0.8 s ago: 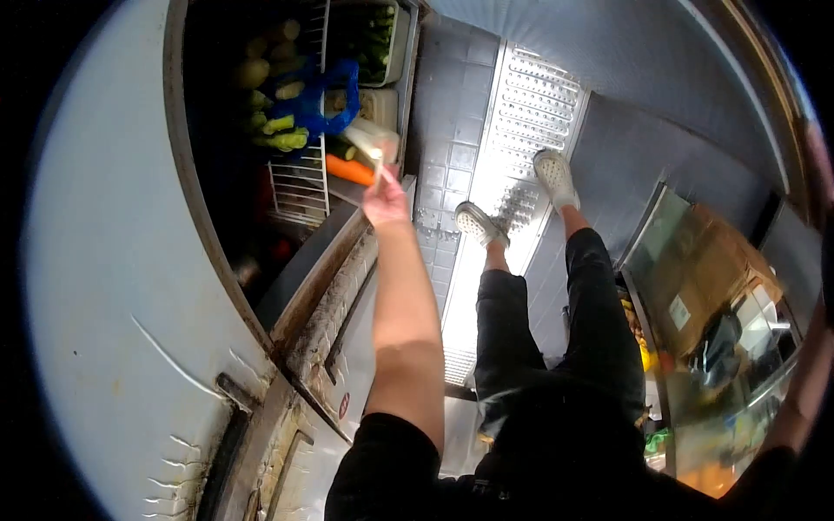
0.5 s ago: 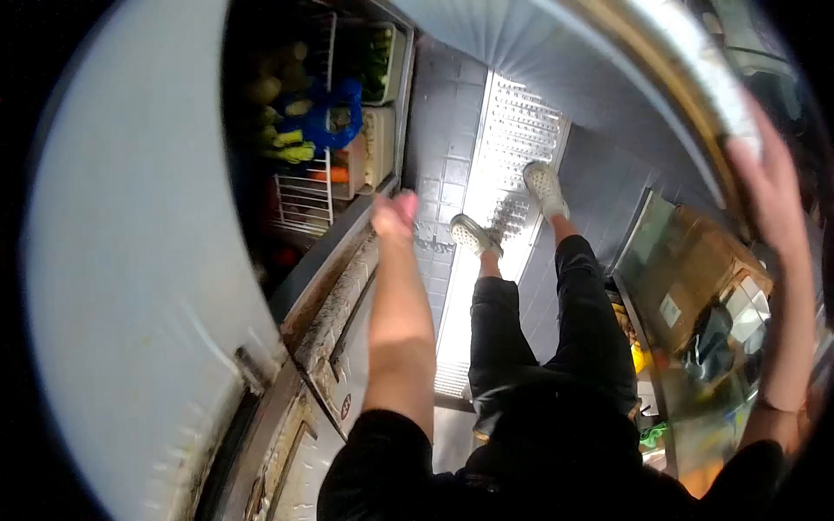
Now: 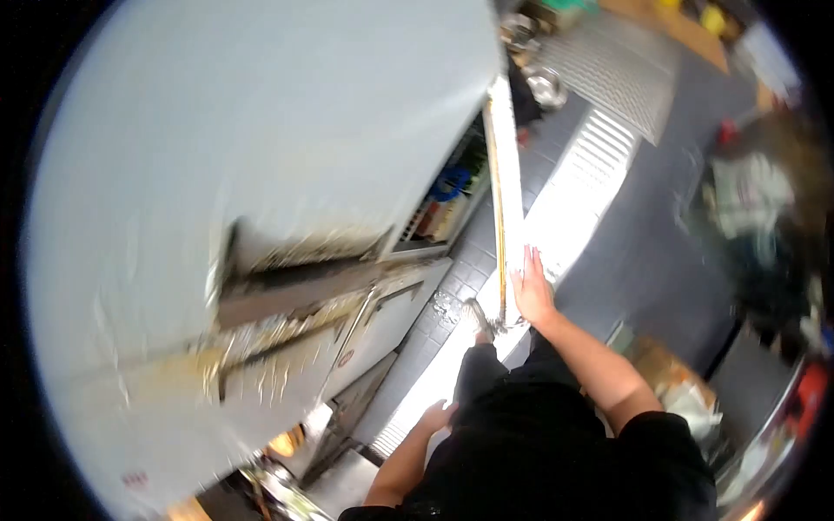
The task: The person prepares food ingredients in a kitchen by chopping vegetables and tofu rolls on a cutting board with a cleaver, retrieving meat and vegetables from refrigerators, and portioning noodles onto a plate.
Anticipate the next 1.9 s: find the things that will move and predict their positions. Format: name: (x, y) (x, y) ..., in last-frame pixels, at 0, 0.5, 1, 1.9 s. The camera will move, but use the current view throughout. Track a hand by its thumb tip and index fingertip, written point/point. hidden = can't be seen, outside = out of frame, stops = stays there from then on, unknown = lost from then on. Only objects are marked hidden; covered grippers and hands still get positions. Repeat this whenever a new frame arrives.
grey metal refrigerator door: (504, 195) (288, 146) stops
left hand: (456, 403)/(445, 398) (479, 436)/(473, 420) (436, 486)/(446, 475) (360, 503)/(360, 500)
right hand: (513, 273)/(529, 246) (546, 372)/(542, 357) (423, 430)/(409, 422) (323, 454)/(320, 447)

